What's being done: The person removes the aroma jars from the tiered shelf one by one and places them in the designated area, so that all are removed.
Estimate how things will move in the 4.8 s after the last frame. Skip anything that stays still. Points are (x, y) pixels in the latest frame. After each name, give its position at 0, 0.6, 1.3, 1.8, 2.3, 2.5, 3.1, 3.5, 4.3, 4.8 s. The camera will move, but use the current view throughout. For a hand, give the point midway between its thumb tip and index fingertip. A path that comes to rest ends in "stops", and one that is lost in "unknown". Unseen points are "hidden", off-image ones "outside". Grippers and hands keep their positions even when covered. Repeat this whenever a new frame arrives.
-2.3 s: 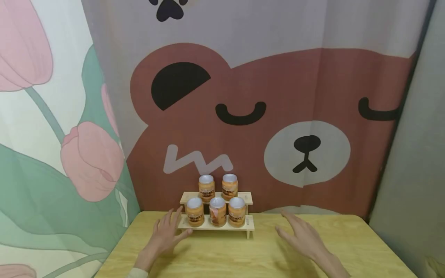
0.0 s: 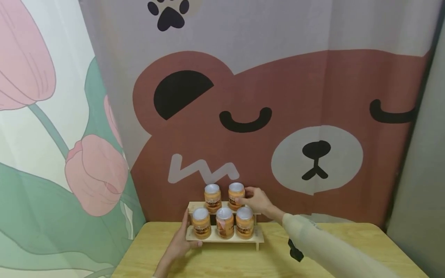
orange aroma jar: (236, 195) (237, 196) (249, 194) (268, 194) (294, 202) (305, 206) (318, 224) (320, 226) (322, 226) (347, 226)
right hand: (240, 196) (240, 195) (254, 191) (273, 192) (301, 200) (313, 204) (339, 215) (336, 207) (323, 218) (350, 218)

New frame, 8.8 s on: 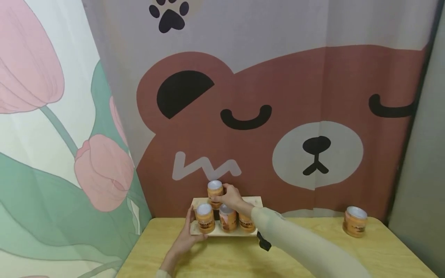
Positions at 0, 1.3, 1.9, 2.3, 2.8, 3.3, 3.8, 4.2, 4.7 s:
orange aroma jar: (216, 193) (254, 187) (287, 193) (305, 199) (326, 210) (329, 219) (330, 221) (330, 222) (332, 225)
right hand: (217, 192) (256, 187) (290, 192) (309, 198) (332, 211) (335, 219) (335, 222) (334, 217) (310, 201)

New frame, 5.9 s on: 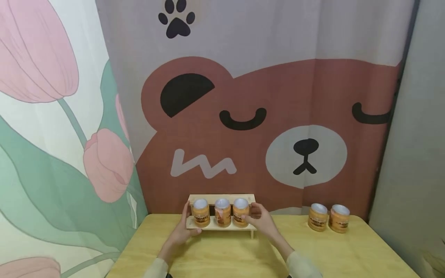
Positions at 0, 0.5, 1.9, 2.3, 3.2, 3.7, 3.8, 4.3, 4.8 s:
orange aroma jar: (241, 212) (241, 212) (247, 207) (254, 203) (281, 200) (290, 206) (292, 207) (295, 211) (293, 215)
right hand: (248, 210) (244, 212) (251, 208) (259, 203) (285, 202) (294, 208) (296, 209) (299, 213) (300, 216)

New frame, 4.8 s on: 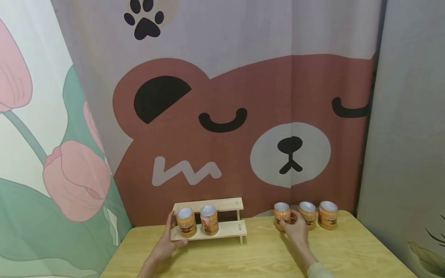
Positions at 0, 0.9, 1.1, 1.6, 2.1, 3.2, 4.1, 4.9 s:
right hand: (289, 217) (288, 204) (280, 203) (255, 204) (234, 210) (211, 219) stops

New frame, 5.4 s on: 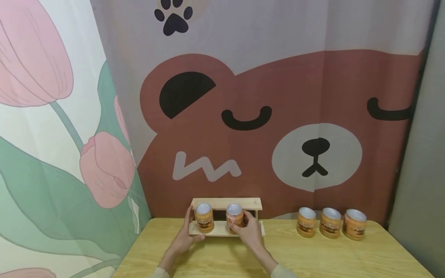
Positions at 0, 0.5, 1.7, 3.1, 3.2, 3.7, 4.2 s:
orange aroma jar: (234, 218) (241, 217) (275, 218) (279, 221) stops
right hand: (236, 218) (243, 218) (279, 219) (285, 222) (285, 223) (286, 222) (280, 207)

